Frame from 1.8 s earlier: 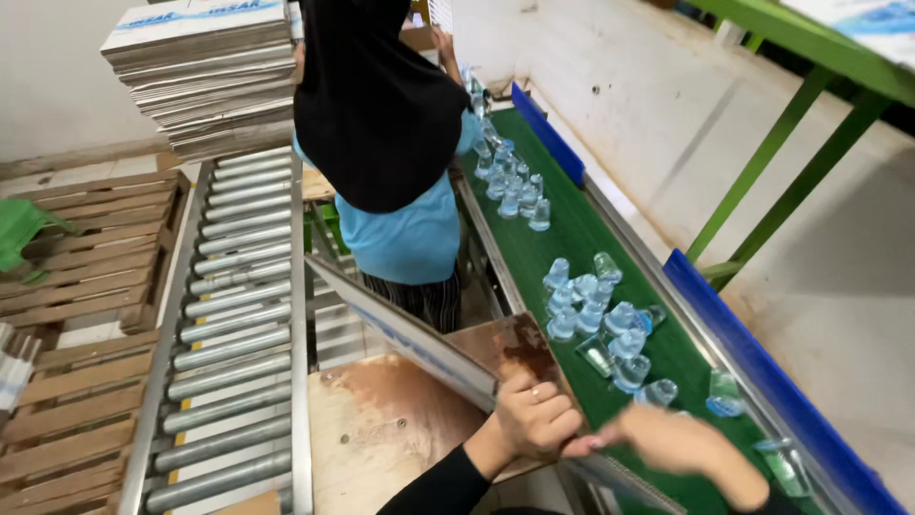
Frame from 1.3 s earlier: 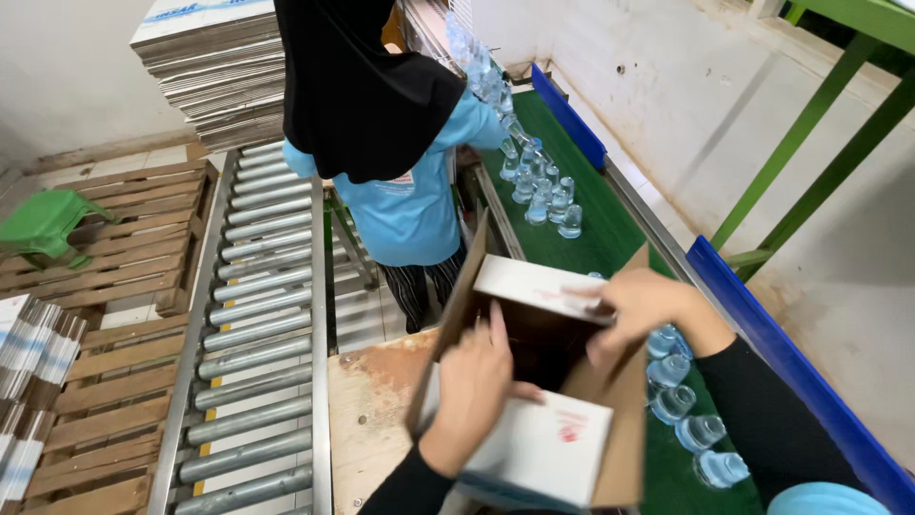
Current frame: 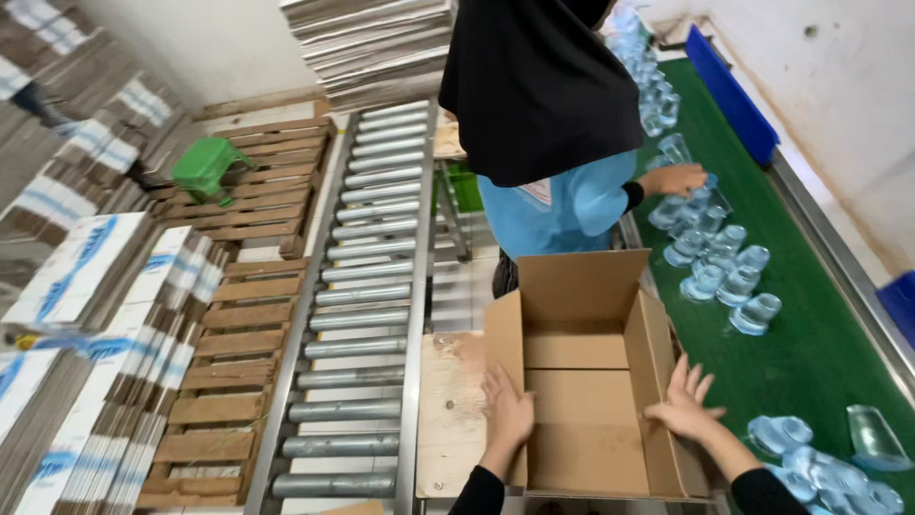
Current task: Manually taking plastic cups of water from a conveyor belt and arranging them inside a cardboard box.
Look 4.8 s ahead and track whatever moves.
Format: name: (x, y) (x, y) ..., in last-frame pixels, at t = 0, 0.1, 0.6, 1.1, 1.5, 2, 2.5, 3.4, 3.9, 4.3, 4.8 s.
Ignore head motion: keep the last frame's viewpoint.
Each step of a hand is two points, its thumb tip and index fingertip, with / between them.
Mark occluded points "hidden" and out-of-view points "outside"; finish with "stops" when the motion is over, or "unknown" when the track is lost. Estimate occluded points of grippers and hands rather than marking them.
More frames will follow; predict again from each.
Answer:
cardboard box: (583, 386) (606, 385) (619, 386) (574, 346) stops
bunch of water cups: hidden hidden outside outside (743, 427) (542, 315) stops
bunch of water cups: hidden hidden outside outside (834, 445) (574, 341) (600, 357) stops
bunch of water cups: hidden hidden hidden hidden hidden hidden (786, 479) (642, 405) (545, 350) (537, 365) (537, 365)
bunch of water cups: hidden hidden hidden hidden hidden hidden (832, 513) (789, 408) (588, 384) (593, 406) (593, 406)
bunch of water cups: hidden hidden hidden hidden hidden hidden hidden hidden (763, 412) (755, 453) (809, 499)
left hand: (531, 398)/(493, 368) (532, 399)/(504, 360) (605, 426)/(590, 363) outside (742, 484)/(720, 436) (573, 339)/(548, 314) outside/(761, 445) (643, 451)/(627, 411) (549, 383)/(542, 380) (758, 508)/(759, 484) outside/(779, 507)
right hand: (642, 421)/(686, 358) (631, 484)/(640, 374) outside outside (830, 482)/(842, 441) (572, 361)/(565, 335) outside (789, 432)/(812, 391) (578, 426)/(578, 396) outside outside

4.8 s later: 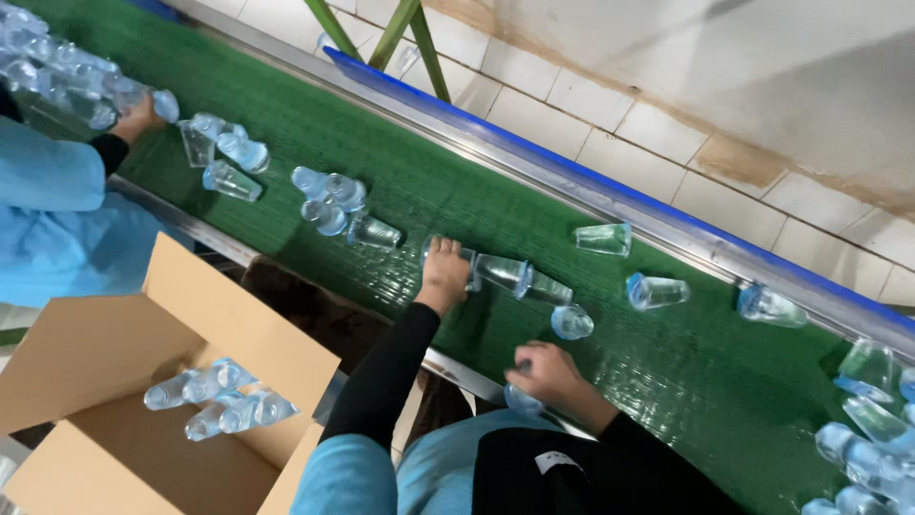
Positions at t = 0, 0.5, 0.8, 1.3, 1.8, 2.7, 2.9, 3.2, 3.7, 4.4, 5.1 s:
bunch of water cups: (452, 265) (266, 452) (298, 421) (273, 434) (263, 467) stops
bunch of water cups: (525, 393) (464, 284) (152, 333) (176, 349) (176, 349) hidden hidden hidden hidden hidden hidden
bunch of water cups: hidden hidden hidden (384, 263) (460, 273) (211, 343) (217, 336) (186, 373) (186, 373) hidden hidden
bunch of water cups: hidden hidden hidden hidden (530, 260) (154, 326) (213, 327) (167, 372) (203, 354) (203, 354) hidden
bunch of water cups: hidden hidden hidden hidden hidden hidden hidden (436, 313) (492, 306) (197, 408) (191, 405)
bunch of water cups: hidden hidden hidden hidden hidden hidden hidden hidden (583, 289) (273, 349) (225, 389)
left hand: (469, 309)/(461, 272) (307, 434)/(277, 425) (346, 419)/(319, 402) (314, 435)/(286, 424) (434, 246)/(477, 277) (232, 361)/(193, 363) (247, 357)/(212, 354) (215, 376)/(174, 365) (523, 327)/(485, 323) (251, 405)/(200, 417) (235, 390)/(225, 382)
right hand: (509, 384)/(522, 376) (448, 283)/(466, 258) (172, 332)/(143, 305) (310, 259)/(305, 256) (528, 285)/(524, 249) (214, 397)/(143, 351) (248, 367)/(225, 314) (399, 283)/(421, 282) (568, 292)/(580, 299) (321, 383)/(302, 327) (308, 392)/(274, 385)

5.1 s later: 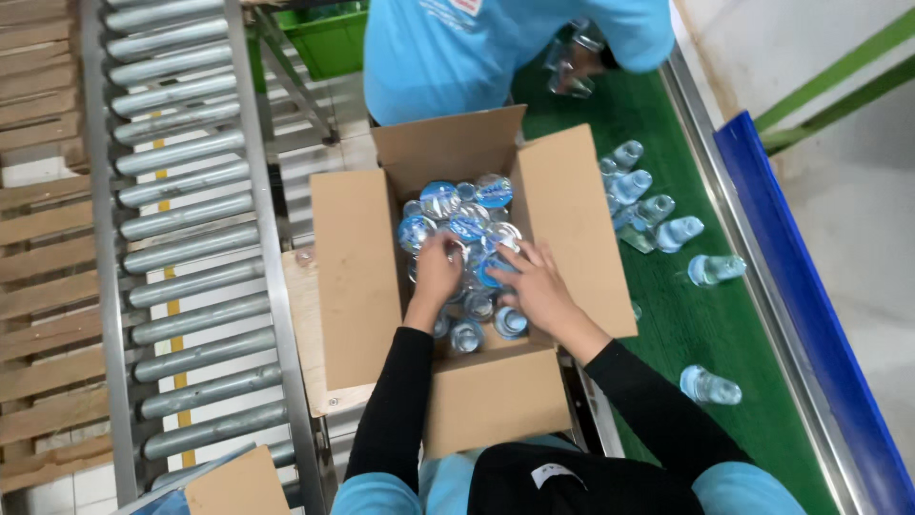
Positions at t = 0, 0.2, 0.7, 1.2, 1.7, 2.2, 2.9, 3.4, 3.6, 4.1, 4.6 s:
bunch of water cups: (493, 255) (509, 273) (509, 273) hidden hidden hidden hidden hidden hidden hidden hidden
bunch of water cups: hidden hidden (611, 356) (674, 353) (387, 327) (459, 306) (467, 338) hidden hidden hidden hidden
bunch of water cups: (709, 386) (709, 386) (760, 484) (673, 345) (493, 276) (514, 293) (521, 330) hidden hidden hidden hidden
bunch of water cups: hidden hidden hidden hidden hidden hidden hidden (732, 289) (732, 289) (709, 296) (565, 307)
bunch of water cups: hidden hidden hidden hidden hidden hidden hidden (774, 497) (749, 512) (739, 507) (681, 288)
left hand: (461, 257)/(460, 244) (565, 288)/(575, 283) (631, 354)/(593, 362) (685, 420)/(684, 388) (413, 402)/(400, 358) (460, 347)/(489, 312) (459, 293)/(470, 314) (713, 465)/(746, 446) outside/(762, 485) (685, 334)/(688, 325) (551, 349)/(548, 311)
right hand: (503, 309)/(491, 280) (643, 331)/(630, 334) (710, 496)/(737, 482) (640, 374)/(644, 344) (473, 319)/(485, 265) (664, 247)/(644, 244) (502, 384)/(496, 354) (752, 488)/(794, 483) outside (735, 496)/outside (682, 303)/(714, 256)

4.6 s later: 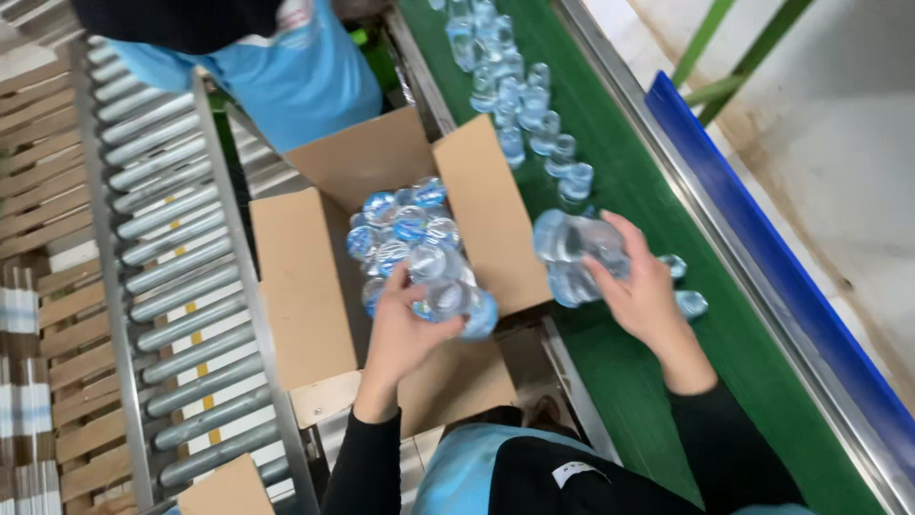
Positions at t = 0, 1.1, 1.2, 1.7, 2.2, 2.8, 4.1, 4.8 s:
bunch of water cups: (450, 290) (374, 253) (374, 253) (374, 253) (374, 253) hidden hidden hidden
bunch of water cups: (576, 257) (422, 229) (422, 229) (422, 229) (422, 229) hidden hidden hidden
bunch of water cups: hidden (605, 359) (607, 370) (462, 362) (395, 308) (374, 311) hidden hidden
bunch of water cups: hidden (682, 365) (661, 370) (593, 320) (453, 291) (425, 292) hidden hidden
bunch of water cups: hidden hidden hidden hidden (596, 296) (621, 353) (396, 317) (366, 332)
bunch of water cups: hidden hidden hidden hidden (663, 335) (695, 361) (453, 314) (415, 327)
left hand: (461, 334)/(454, 298) (578, 375)/(610, 377) (582, 390)/(625, 401) (468, 398)/(468, 379) (438, 337)/(406, 302) (627, 397)/(622, 360) (388, 365)/(397, 332) (616, 337)/(615, 345)
right hand: (586, 272)/(605, 222) (688, 391)/(688, 347) (682, 395)/(672, 356) (611, 339)/(618, 311) (459, 310)/(468, 280) (700, 353)/(720, 338) (447, 348)/(451, 320) (698, 355)/(723, 333)

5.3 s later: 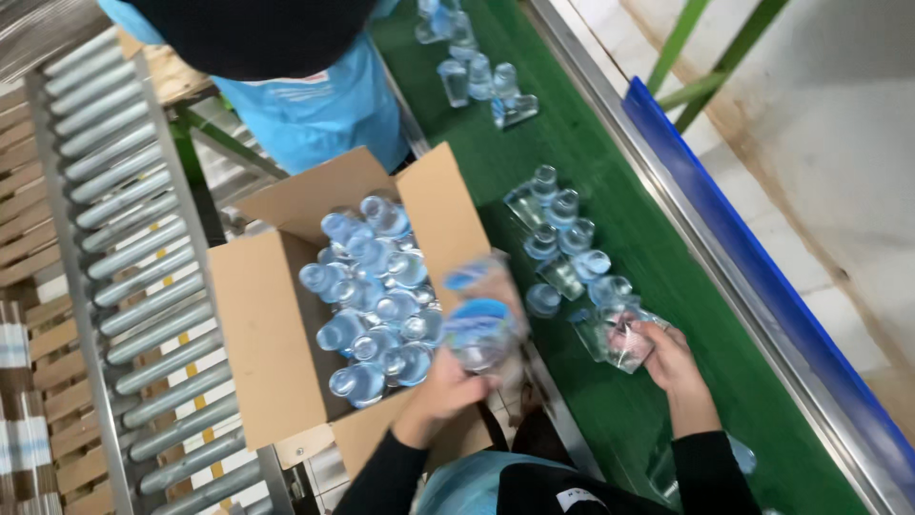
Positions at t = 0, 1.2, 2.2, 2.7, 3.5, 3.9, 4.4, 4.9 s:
cardboard box: (357, 308) (357, 308) (357, 308) (357, 308) (357, 308) (357, 308) (357, 308) (372, 332)
bunch of water cups: (482, 315) (323, 253) (323, 253) (323, 253) (323, 253) (323, 253) (323, 253) hidden
bunch of water cups: (618, 336) (384, 230) (384, 230) (384, 230) (384, 230) (384, 230) (384, 230) hidden
bunch of water cups: hidden (610, 391) (321, 312) (341, 318) (341, 318) (341, 318) (341, 318) hidden
bunch of water cups: hidden (661, 423) (572, 346) (402, 288) (403, 291) (403, 291) (403, 291) hidden
bunch of water cups: hidden hidden hidden hidden (589, 325) (630, 334) (384, 371) hidden
bunch of water cups: hidden hidden hidden hidden (721, 429) (740, 427) (635, 280) (464, 366)
left hand: (502, 382)/(501, 332) (558, 389)/(573, 391) (374, 327)/(335, 316) (395, 376)/(359, 333) (602, 320)/(585, 322) (637, 343)/(645, 313) (422, 404)/(389, 386) (271, 441)/(252, 452)
right hand: (635, 330)/(628, 324) (613, 442)/(694, 423) (550, 411)/(582, 324) (380, 316)/(389, 299) (710, 445)/(722, 423) (773, 441)/(725, 422) (648, 340)/(649, 284) (527, 413)/(471, 369)

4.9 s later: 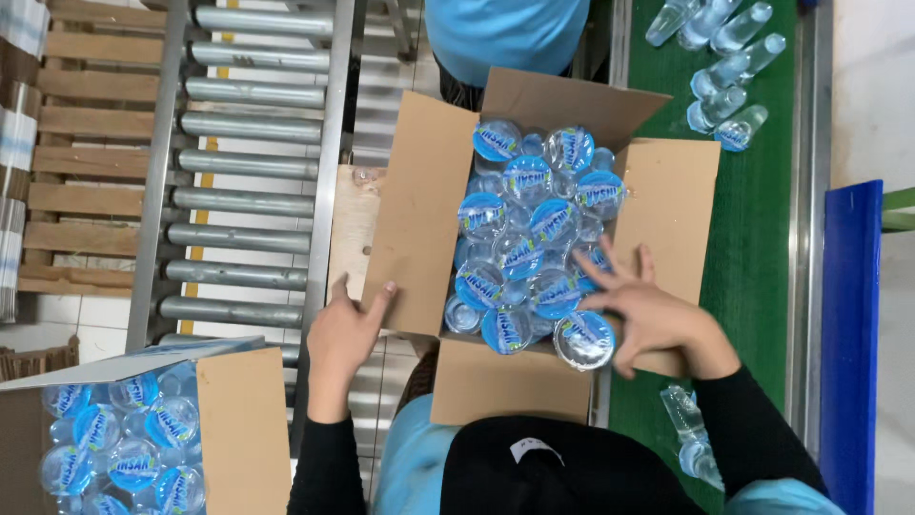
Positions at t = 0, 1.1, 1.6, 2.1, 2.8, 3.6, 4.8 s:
cardboard box: (536, 243) (152, 215) (100, 282) outside stops
cardboard box: hidden hidden hidden (559, 94) (652, 352) (476, 264) (544, 226)
left hand: (394, 291)/(346, 288) (362, 302)/(340, 246) unknown
right hand: (620, 391)/(577, 323) (547, 241)/(522, 225) unknown

